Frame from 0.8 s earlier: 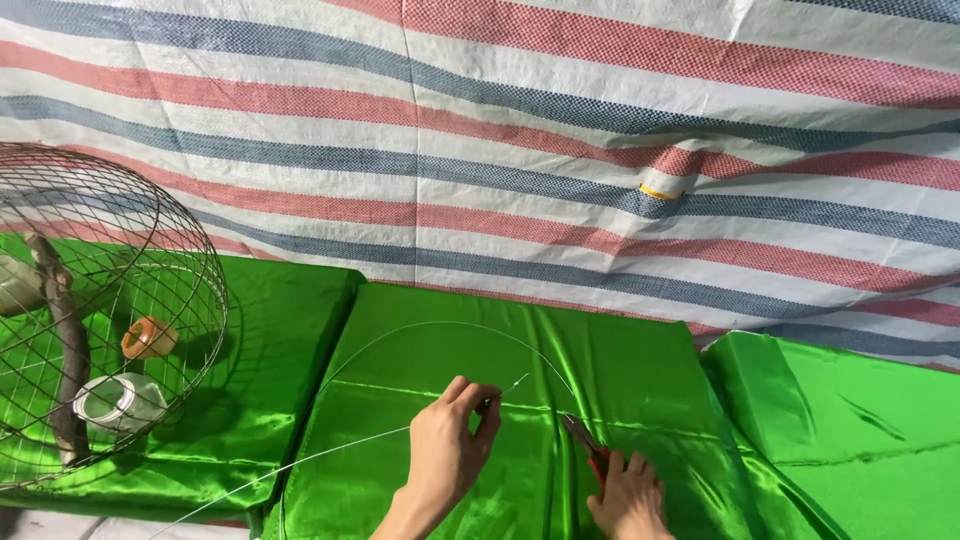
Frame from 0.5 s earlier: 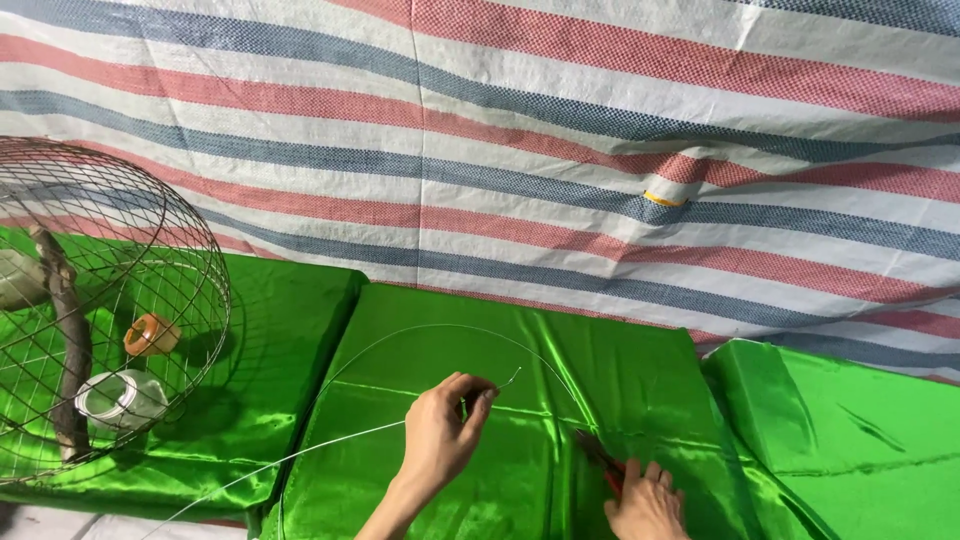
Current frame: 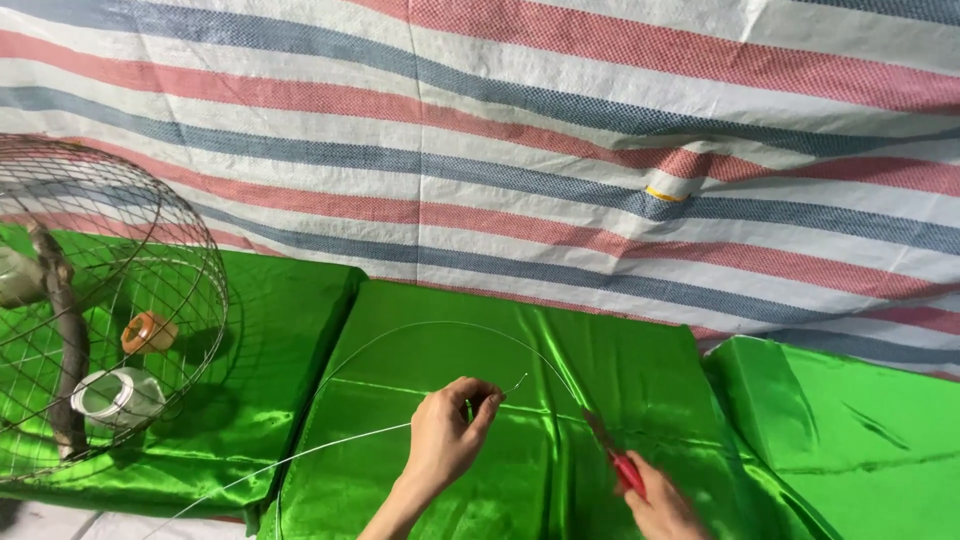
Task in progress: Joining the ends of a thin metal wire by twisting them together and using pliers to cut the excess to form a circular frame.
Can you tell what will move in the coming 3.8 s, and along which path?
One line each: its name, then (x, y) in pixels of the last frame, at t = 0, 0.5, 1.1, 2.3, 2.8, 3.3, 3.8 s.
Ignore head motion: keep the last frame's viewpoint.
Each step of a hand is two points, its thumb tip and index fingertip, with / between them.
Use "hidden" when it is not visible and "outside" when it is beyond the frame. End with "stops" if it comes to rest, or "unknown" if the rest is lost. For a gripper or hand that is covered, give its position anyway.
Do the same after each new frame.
red-handled pliers: (617, 457) (548, 450) (548, 434) (543, 453) (538, 452) (524, 458) (522, 455)
thin silver wire: (338, 441) (333, 442) (322, 424) (343, 464) (326, 447) (328, 463) (351, 470)
left hand: (496, 398)/(499, 400) (485, 404)/(495, 402) (496, 400)/(498, 405) (497, 408)/(507, 417) (460, 430)/(483, 405) (471, 416)/(482, 408) (491, 419)/(493, 413)
right hand: (627, 492)/(618, 468) (557, 482)/(541, 453) (552, 458)/(555, 427) (542, 463)/(529, 476) (535, 477)/(545, 474) (524, 477)/(514, 481) (539, 465)/(509, 479)

